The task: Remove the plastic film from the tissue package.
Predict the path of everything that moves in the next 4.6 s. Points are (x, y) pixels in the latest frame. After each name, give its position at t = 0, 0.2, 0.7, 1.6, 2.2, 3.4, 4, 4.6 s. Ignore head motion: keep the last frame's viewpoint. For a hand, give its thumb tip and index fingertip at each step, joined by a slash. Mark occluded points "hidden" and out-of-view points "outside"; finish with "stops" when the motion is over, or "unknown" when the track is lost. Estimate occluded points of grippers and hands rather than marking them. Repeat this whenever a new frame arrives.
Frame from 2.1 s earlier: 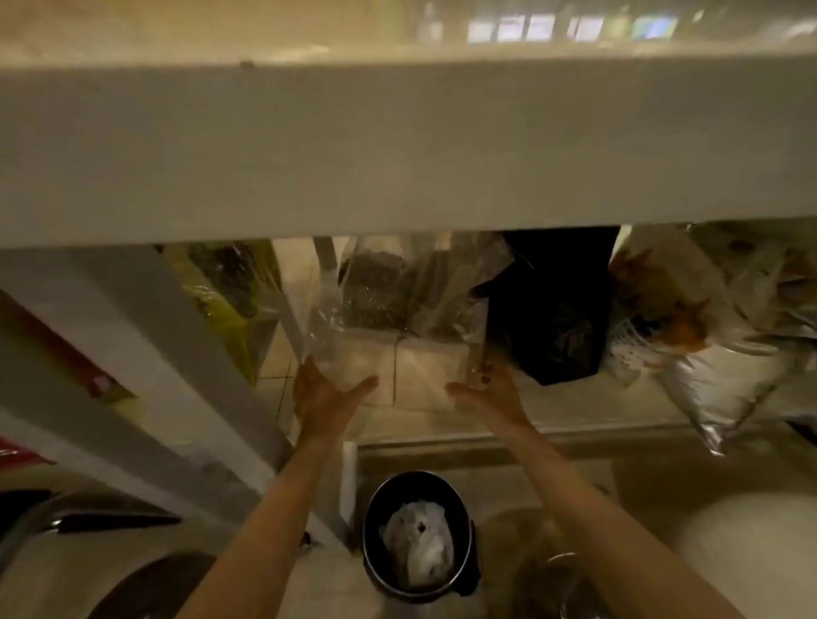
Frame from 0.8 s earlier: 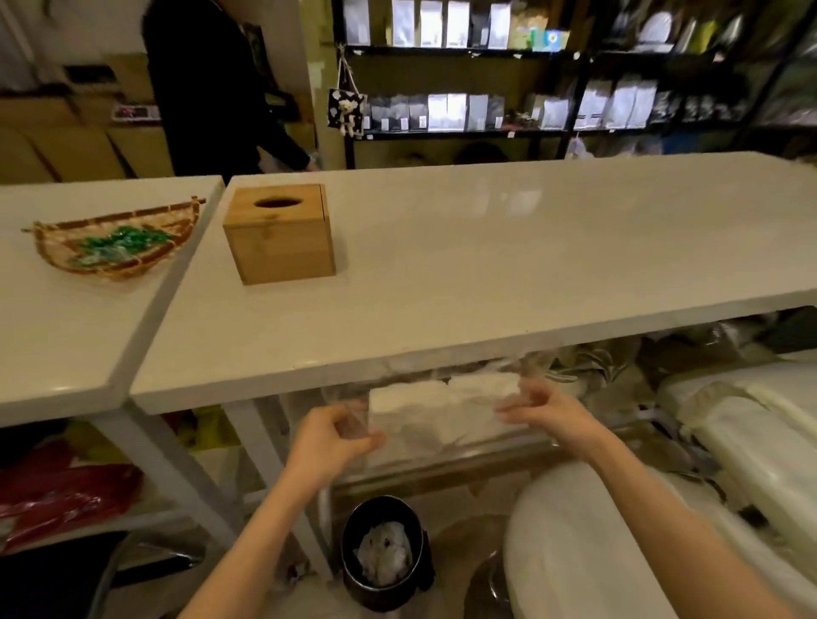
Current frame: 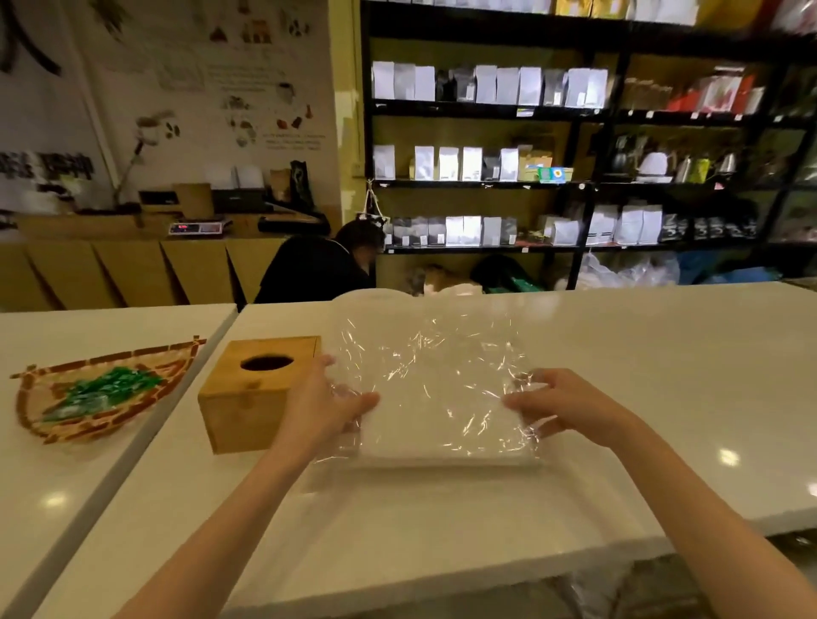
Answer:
clear plastic tissue bag: (434, 389) (434, 401) (431, 411) (426, 411) (427, 402) (439, 419) (444, 410) (434, 407)
stack of white tissues: (402, 419) (406, 423) (403, 427) (403, 437) (408, 430) (403, 434) (411, 426) (409, 421)
left hand: (380, 395)/(341, 355) (387, 408)/(352, 360) (407, 381)/(406, 359) (486, 402)/(485, 375) (512, 389)/(513, 369) (481, 337)/(469, 351) (484, 347)/(468, 347) (427, 328)/(436, 355)
right hand: (502, 406)/(506, 397) (493, 398)/(499, 385) (470, 386)/(464, 360) (516, 401)/(506, 380) (519, 380)/(513, 365) (485, 363)/(481, 363) (483, 328)/(482, 333) (492, 328)/(494, 328)

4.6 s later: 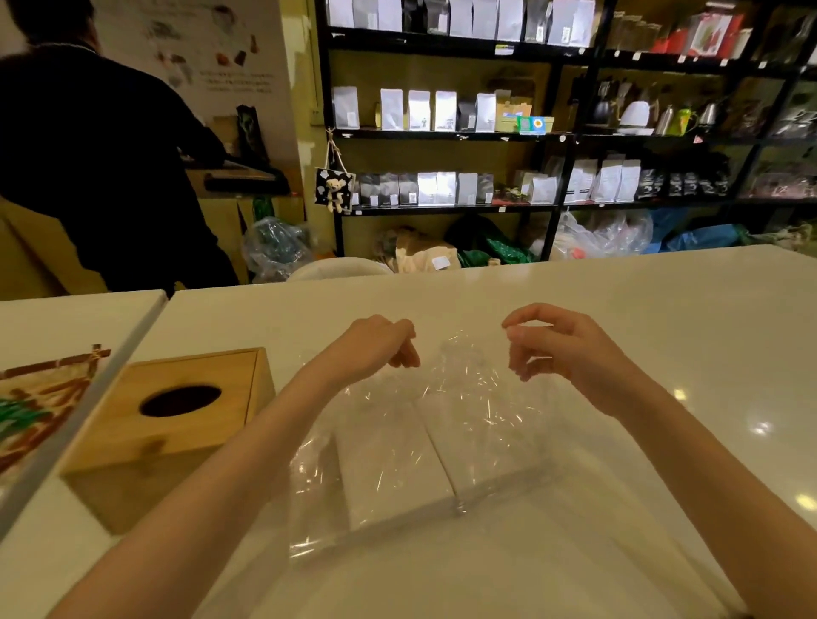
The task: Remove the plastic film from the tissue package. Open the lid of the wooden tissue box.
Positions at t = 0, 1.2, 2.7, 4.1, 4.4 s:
clear plastic tissue bag: (421, 440) (396, 445) (421, 615) (301, 535) (301, 535)
stack of white tissues: (389, 470) (393, 460) (368, 393) stops
stack of white tissues: (485, 447) (481, 440) (445, 389) stops
left hand: (407, 329)/(420, 363) (346, 360)/(350, 349) outside/(416, 560) (87, 486)/(136, 387) (87, 478)/(145, 385)
right hand: (498, 337)/(500, 336) (380, 369)/(382, 377) outside/(430, 597) (197, 449)/(199, 380) (183, 452)/(198, 381)

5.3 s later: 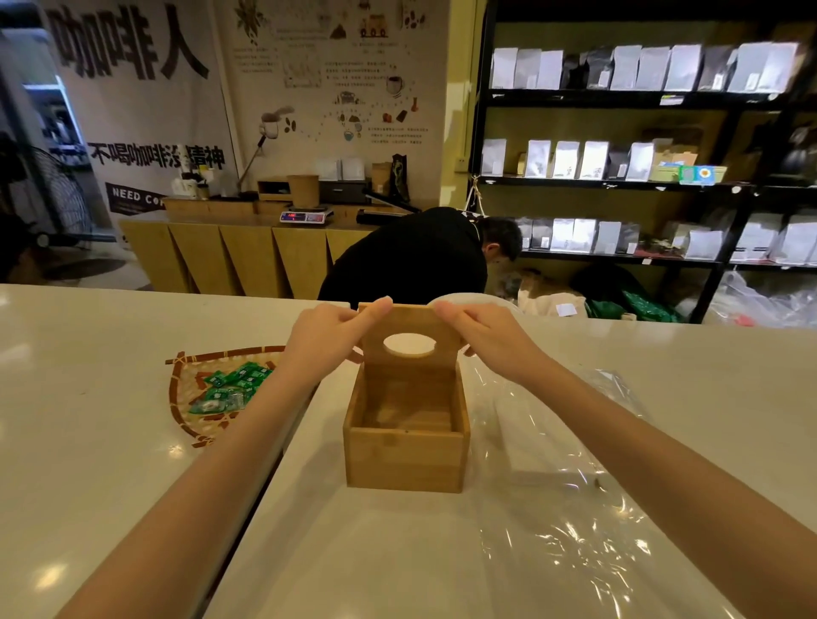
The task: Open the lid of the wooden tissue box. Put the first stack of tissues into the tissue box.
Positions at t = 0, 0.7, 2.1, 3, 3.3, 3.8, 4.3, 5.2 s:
clear plastic tissue bag: (568, 498) (568, 498) (614, 568) (616, 512) (621, 521) (631, 558) (611, 545) (592, 517)
stack of white tissues: (536, 421) (536, 421) (536, 421) (539, 432) (544, 452) (576, 520) (616, 594) outside
left hand: (384, 300)/(379, 322) (477, 366)/(460, 326) (574, 591)/(579, 585) (637, 580)/(633, 567) unknown
right hand: (438, 302)/(433, 333) (511, 345)/(497, 341) outside/(666, 610) (539, 498)/(528, 441) (608, 562)/(591, 508) (579, 609)/(563, 560) outside/(619, 615) outside

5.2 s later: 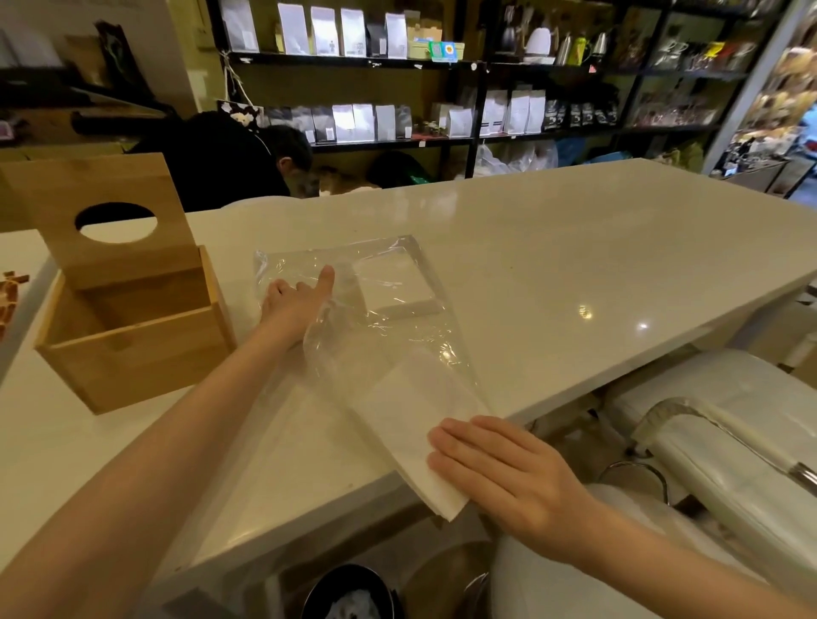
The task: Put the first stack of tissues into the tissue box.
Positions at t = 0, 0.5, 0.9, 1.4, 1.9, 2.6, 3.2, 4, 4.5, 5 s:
clear plastic tissue bag: (370, 345) (375, 371) (320, 305) stops
stack of white tissues: (428, 428) (475, 310) (377, 208) (134, 226) (147, 276) (165, 300) (166, 311) (176, 322) (169, 317) (165, 335)
left hand: (329, 271)/(303, 290) (329, 296)/(311, 304) (289, 214)/(319, 230) (86, 222)/(71, 174) (95, 288)/(101, 239) (111, 318)/(140, 279) (128, 306)/(157, 286) (115, 335)/(149, 338) (162, 312)/(126, 359) (118, 386)/(88, 387)
right hand: (444, 477)/(428, 447) (519, 299)/(523, 267) (410, 176)/(400, 171) (159, 202)/(140, 164) (182, 274)/(150, 241) (153, 287)/(146, 275) (157, 283)/(166, 285) (183, 303)/(192, 336) (162, 309)/(216, 315) (187, 343)/(198, 342)

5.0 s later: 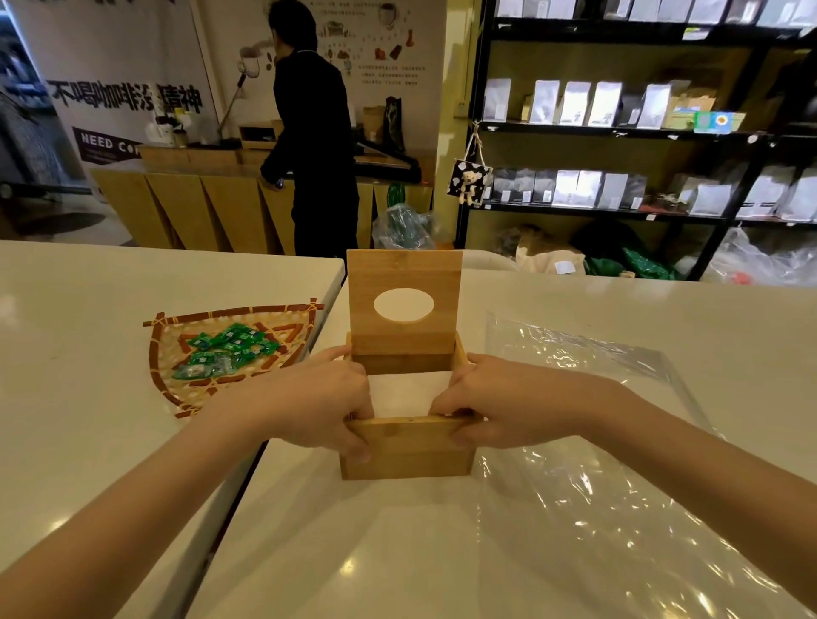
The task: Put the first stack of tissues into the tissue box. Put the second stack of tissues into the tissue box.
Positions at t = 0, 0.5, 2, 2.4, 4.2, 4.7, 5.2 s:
clear plastic tissue bag: (600, 466) (600, 466) (589, 488) (581, 492) (593, 527) (615, 473) (615, 473)
stack of white tissues: hidden hidden hidden (675, 469) outside (597, 293) (410, 338)
left hand: (380, 449)/(360, 441) (607, 528)/(591, 435) (587, 406)/(590, 375) (592, 404)/(587, 381) (594, 428)/(578, 401) (555, 237)/(575, 273) (383, 355)/(398, 291)
right hand: (444, 432)/(450, 430) (574, 424)/(563, 415) unknown

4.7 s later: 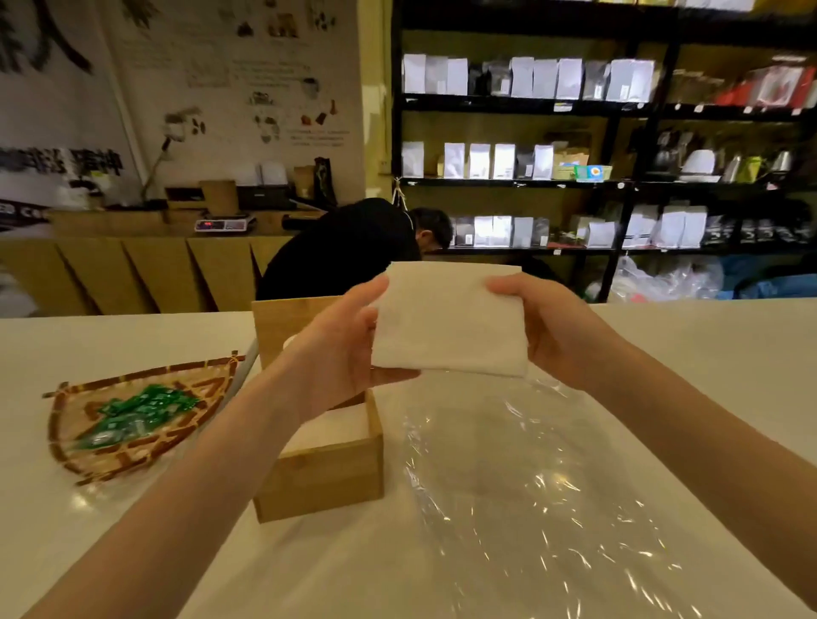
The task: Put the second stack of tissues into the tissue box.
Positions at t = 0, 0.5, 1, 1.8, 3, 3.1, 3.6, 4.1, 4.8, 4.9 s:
stack of white tissues: (451, 319) (305, 374) (308, 366) (313, 396) (316, 405) (315, 406) (318, 414) (319, 420) stops
left hand: (400, 278)/(432, 305) (282, 391)/(290, 333) (285, 360)/(293, 322) (276, 362)/(284, 353) (280, 371)/(273, 358) (277, 365)/(271, 357) (283, 376)/(282, 376) (283, 389)/(280, 391) (286, 445)/(292, 404) (279, 446)/(291, 403)
right hand: (482, 281)/(466, 282) (337, 371)/(316, 339) (330, 372)/(318, 318) (340, 385)/(332, 375) (337, 369)/(352, 380) (336, 369)/(352, 376) (344, 368)/(356, 376) (345, 374)/(352, 379) (348, 432)/(359, 407) (350, 437)/(367, 414)

